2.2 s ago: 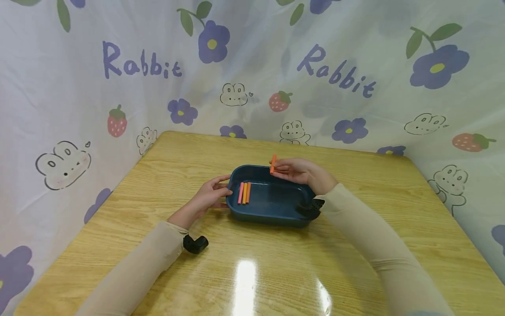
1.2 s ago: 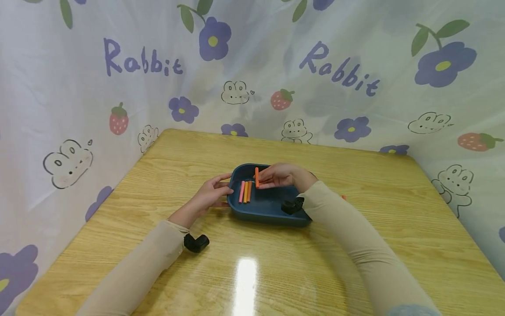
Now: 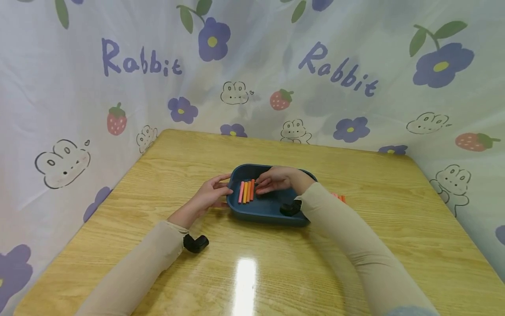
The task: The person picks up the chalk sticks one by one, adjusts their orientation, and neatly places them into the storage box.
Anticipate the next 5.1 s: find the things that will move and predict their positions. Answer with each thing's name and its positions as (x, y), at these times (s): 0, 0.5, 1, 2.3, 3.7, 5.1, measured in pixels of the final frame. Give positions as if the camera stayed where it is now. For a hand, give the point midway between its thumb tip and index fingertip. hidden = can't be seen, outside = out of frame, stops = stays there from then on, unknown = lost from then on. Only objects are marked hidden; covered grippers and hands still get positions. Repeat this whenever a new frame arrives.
red-orange chalk stick: (344, 199) (344, 199) (344, 199) (344, 199) (350, 211) (334, 184)
right hand: (248, 182) (258, 172) (278, 176) (332, 195) (338, 203) (329, 178)

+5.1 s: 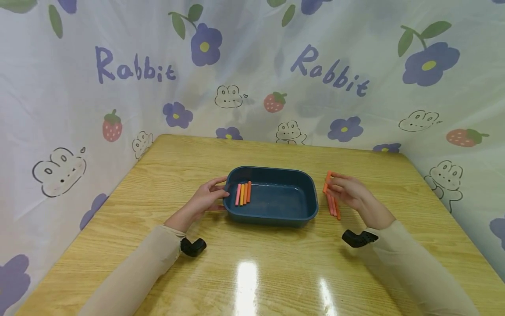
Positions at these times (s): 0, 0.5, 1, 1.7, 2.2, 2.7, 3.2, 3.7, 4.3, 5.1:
red-orange chalk stick: (327, 183) (311, 171) (294, 167) (270, 168) (259, 178) (257, 188) (251, 193) stops
right hand: (324, 178) (305, 167) (287, 162) (263, 166) (250, 178) (249, 188) (246, 189) (249, 177) (266, 175) (307, 187)

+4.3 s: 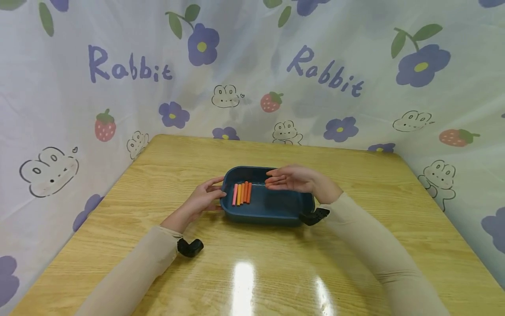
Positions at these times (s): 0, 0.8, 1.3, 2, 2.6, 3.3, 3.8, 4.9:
orange chalk stick: (335, 211) (335, 211) (335, 211) (335, 207) (336, 206) (327, 191) (314, 177) (276, 162)
right hand: (262, 174) (303, 186) (326, 194) (328, 201) (327, 201) (322, 186) (309, 173) (268, 161)

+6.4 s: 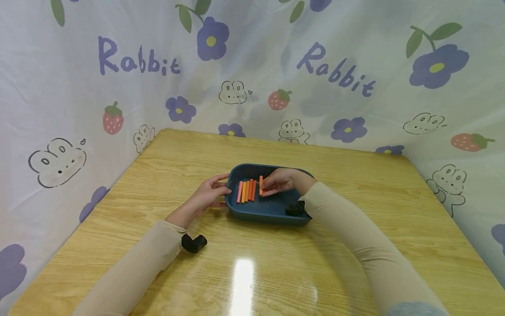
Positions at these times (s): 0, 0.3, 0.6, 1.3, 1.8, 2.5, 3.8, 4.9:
peach-pink chalk stick: (337, 207) (337, 207) (337, 207) (337, 207) (337, 207) (337, 207) (336, 205) (334, 192)
right hand: (253, 187) (251, 188) (251, 183) (269, 171) (297, 177) (327, 185) (327, 202) (329, 187)

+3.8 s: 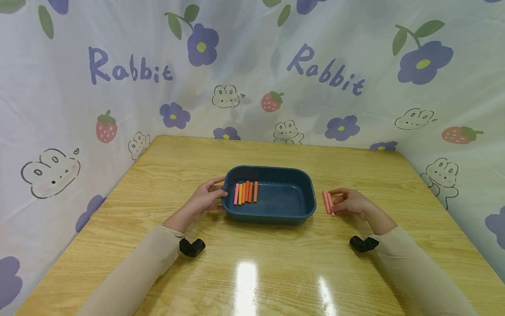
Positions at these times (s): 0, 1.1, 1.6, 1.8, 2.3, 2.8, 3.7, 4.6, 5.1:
peach-pink chalk stick: (331, 204) (328, 190) (316, 182) (311, 179) (298, 174) (280, 169) (263, 181) (258, 191) (260, 192)
right hand: (323, 201) (323, 186) (313, 179) (307, 175) (294, 170) (272, 167) (255, 181) (252, 191) (254, 179)

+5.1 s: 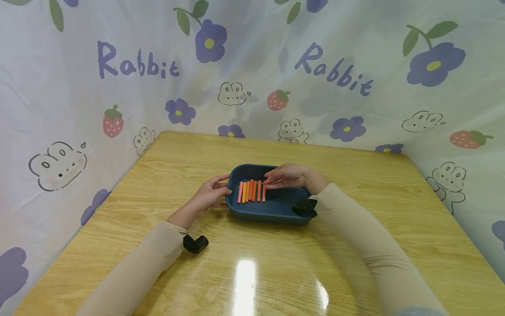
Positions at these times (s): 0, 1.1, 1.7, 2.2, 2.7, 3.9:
pink chalk stick: (331, 205) (331, 205) (331, 205) (331, 203) (331, 204) (323, 180)
right hand: (258, 177) (306, 178) (322, 185) (325, 193) (321, 199) (317, 176)

